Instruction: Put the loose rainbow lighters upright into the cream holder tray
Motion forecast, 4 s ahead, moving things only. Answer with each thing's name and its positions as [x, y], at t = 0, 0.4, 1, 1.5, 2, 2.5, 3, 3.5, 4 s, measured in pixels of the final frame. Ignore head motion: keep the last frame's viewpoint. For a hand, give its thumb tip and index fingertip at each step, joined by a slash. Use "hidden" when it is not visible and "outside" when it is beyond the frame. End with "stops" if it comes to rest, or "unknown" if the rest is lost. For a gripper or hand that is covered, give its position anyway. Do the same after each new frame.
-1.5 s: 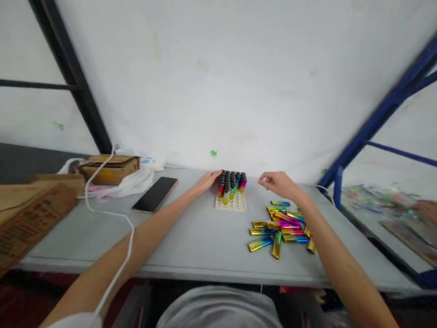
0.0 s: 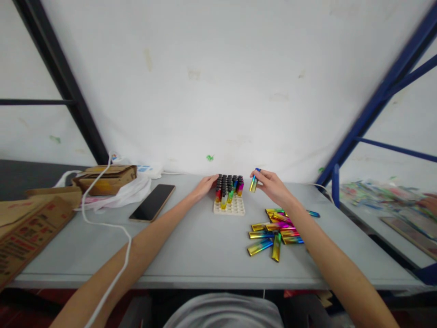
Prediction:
blue and gold lighter: [255, 180] [238, 192] [241, 197] [239, 195] [242, 194] [242, 186] [236, 187] stops
right hand: [254, 173]/[252, 178] [237, 182]/[236, 191] [237, 188]/[241, 201] [238, 186]/[234, 192] [244, 187]/[242, 190] [242, 186]/[238, 184] [236, 185]/[234, 186] [268, 193]/[266, 193] [292, 217]/[293, 216]

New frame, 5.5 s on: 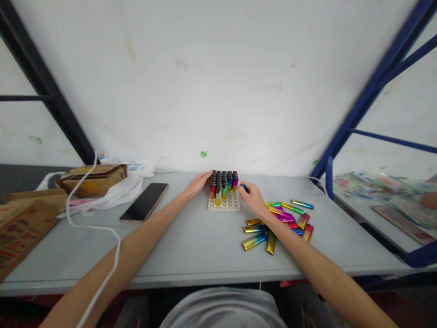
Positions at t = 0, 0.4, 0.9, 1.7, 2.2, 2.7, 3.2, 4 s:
blue and gold lighter: [245, 189] [244, 189] [233, 187] hidden hidden hidden hidden hidden
green and gold lighter: [273, 205] [273, 205] [273, 205] [273, 205] [269, 203] [253, 172] [239, 192] [234, 197]
right hand: [238, 186]/[240, 195] [238, 183]/[241, 189] [232, 189]/[231, 189] [254, 185]/[253, 185] [274, 204]/[273, 203] [255, 163]/[253, 166] [235, 179]/[238, 190] [230, 190]/[236, 198]

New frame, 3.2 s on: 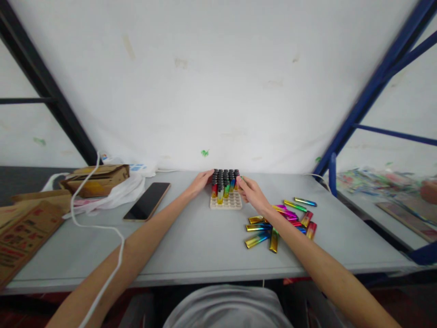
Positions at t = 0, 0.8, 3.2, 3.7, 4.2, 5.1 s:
green and gold lighter: [295, 206] [295, 206] [243, 187] [242, 188] [239, 193] [229, 193]
right hand: [237, 177]/[240, 188] [231, 189]/[238, 196] [236, 181]/[243, 193] [239, 180]/[238, 189] [236, 185]/[236, 192] [228, 197]/[234, 199]

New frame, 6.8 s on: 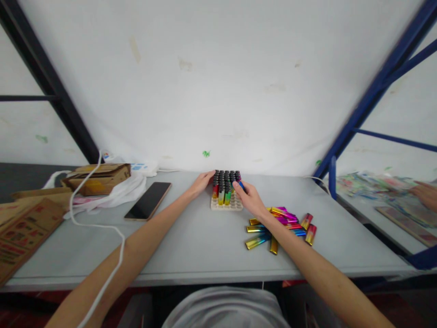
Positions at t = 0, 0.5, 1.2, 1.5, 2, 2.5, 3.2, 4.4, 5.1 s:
blue and gold lighter: [242, 188] [244, 189] [248, 190] [243, 186] [237, 189] [241, 182] [236, 188] stops
pink and gold lighter: [279, 210] [279, 210] [279, 210] [279, 210] hidden hidden hidden [281, 202] [250, 183]
right hand: [234, 183]/[239, 194] [237, 185]/[241, 195] [240, 187]/[248, 197] [239, 184]/[240, 191] [234, 189]/[236, 193] [239, 183]/[240, 189] [237, 189]/[238, 191] [283, 206]/[280, 206] [247, 175]/[247, 184]

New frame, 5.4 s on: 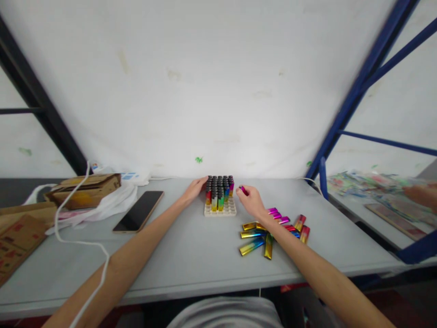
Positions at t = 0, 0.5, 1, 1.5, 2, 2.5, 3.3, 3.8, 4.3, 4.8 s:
pink and gold lighter: [244, 191] [239, 190] [234, 190] [234, 190] [234, 191] [233, 190] [232, 191] [232, 191] [232, 191] hidden
pink and gold lighter: [272, 211] [272, 211] [272, 211] [272, 211] [272, 211] [272, 211] [272, 211] [267, 209] [253, 180] [237, 190]
right hand: [236, 188]/[243, 198] [237, 187]/[235, 195] [233, 191]/[236, 196] [233, 192]/[234, 196] [233, 192]/[234, 195] [232, 190]/[237, 197] [263, 190]/[259, 193] [272, 209]/[270, 208] [255, 167]/[251, 171] [230, 186]/[235, 197]

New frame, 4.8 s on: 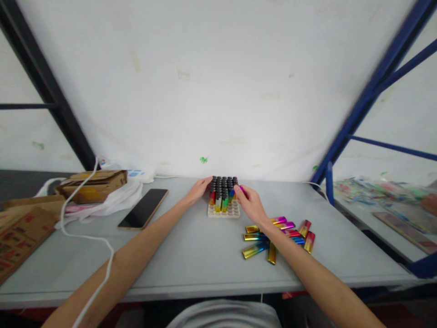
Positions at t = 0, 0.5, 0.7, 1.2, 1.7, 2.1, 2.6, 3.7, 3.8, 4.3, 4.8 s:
pink and gold lighter: [278, 220] [278, 220] [278, 220] [278, 220] [278, 220] [273, 221] [254, 193] [249, 194] [249, 194] [245, 193] [238, 196]
right hand: [235, 187]/[239, 199] [232, 193]/[241, 202] [238, 187]/[239, 195] [237, 195]/[239, 200] [246, 205]/[245, 207] [267, 235]/[261, 225] [252, 185]/[256, 192] unknown

